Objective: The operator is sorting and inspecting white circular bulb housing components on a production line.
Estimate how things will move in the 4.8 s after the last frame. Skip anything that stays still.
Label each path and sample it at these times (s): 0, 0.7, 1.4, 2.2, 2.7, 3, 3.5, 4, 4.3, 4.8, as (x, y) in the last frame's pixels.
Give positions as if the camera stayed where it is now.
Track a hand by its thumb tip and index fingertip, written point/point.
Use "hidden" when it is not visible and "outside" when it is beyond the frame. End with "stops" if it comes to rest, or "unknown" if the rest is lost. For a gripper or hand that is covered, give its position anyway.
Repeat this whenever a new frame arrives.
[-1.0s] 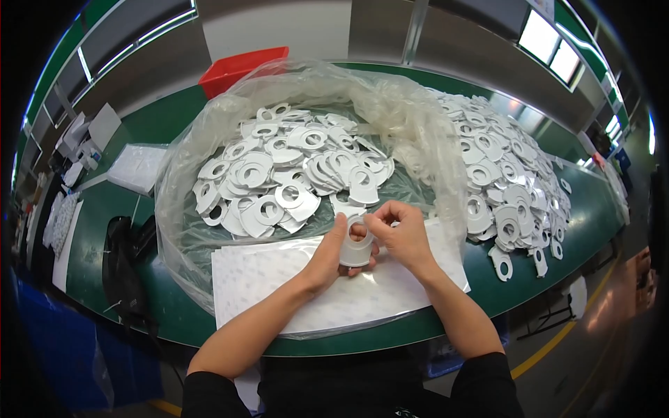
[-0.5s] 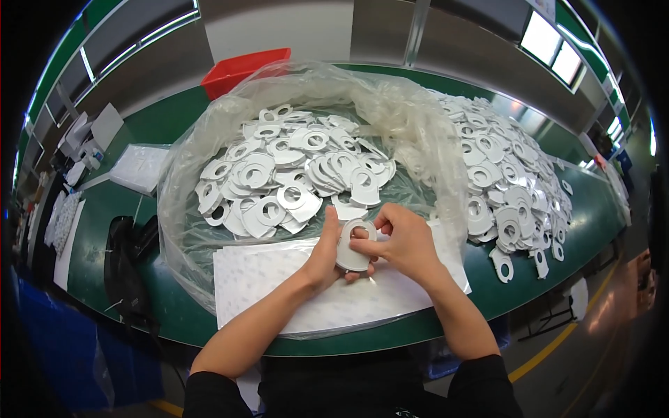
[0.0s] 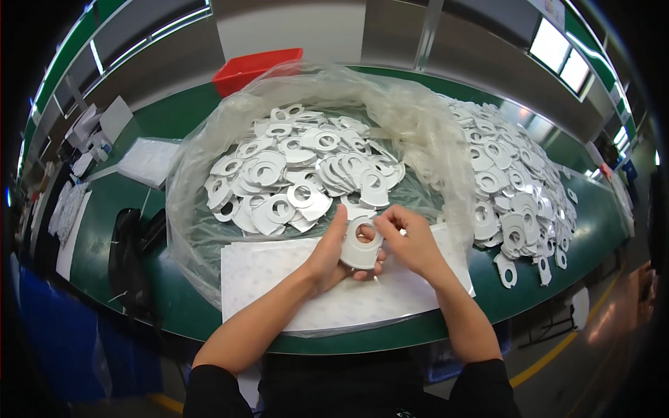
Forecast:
white plastic bulb housing plate: (307, 199) (311, 201) (340, 213) (351, 221) (351, 228) (351, 228) (350, 228) (350, 228) (351, 228) (355, 231)
thin translucent adhesive ring: hidden hidden hidden (369, 204) (354, 216) (354, 216) (353, 216) (350, 216) (351, 217) (355, 223)
left hand: (336, 203)/(375, 236) (324, 219)/(308, 203) (320, 188)/(344, 207) (328, 193)/(366, 210) (330, 202)/(367, 223) (329, 202)/(367, 222) (328, 203)/(366, 222) (352, 220)/(366, 224) (352, 225)/(364, 222) (358, 230)/(367, 227)
right hand: (378, 222)/(383, 228) (398, 208)/(395, 200) (336, 309)/(326, 278) (381, 210)/(389, 200) (368, 217)/(374, 208) (366, 217)/(373, 209) (363, 218)/(372, 211) (363, 221)/(370, 215) (370, 221)/(371, 211) (384, 213)/(383, 202)

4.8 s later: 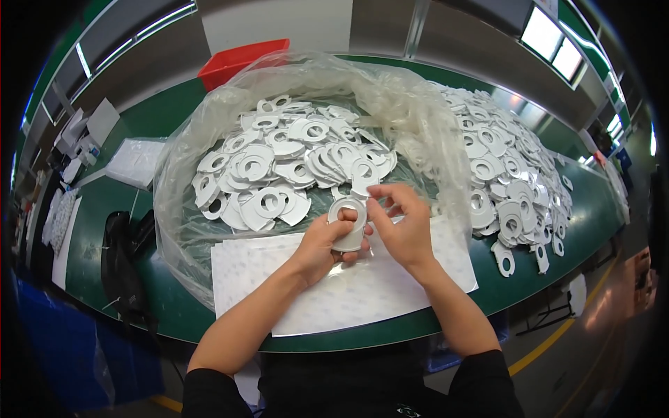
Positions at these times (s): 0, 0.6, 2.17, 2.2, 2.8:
white plastic bulb housing plate: (264, 205) (264, 205) (274, 200) (274, 200) (341, 218)
thin translucent adhesive ring: (347, 215) (357, 226) hidden hidden hidden
left hand: (350, 223)/(359, 219) (346, 209)/(369, 229) (278, 212)/(266, 193) (278, 213)/(267, 192) (323, 192)/(358, 197)
right hand: (377, 204)/(375, 192) (365, 213)/(372, 217) (445, 164)/(445, 157) (418, 177)/(418, 169) (320, 319)/(315, 305)

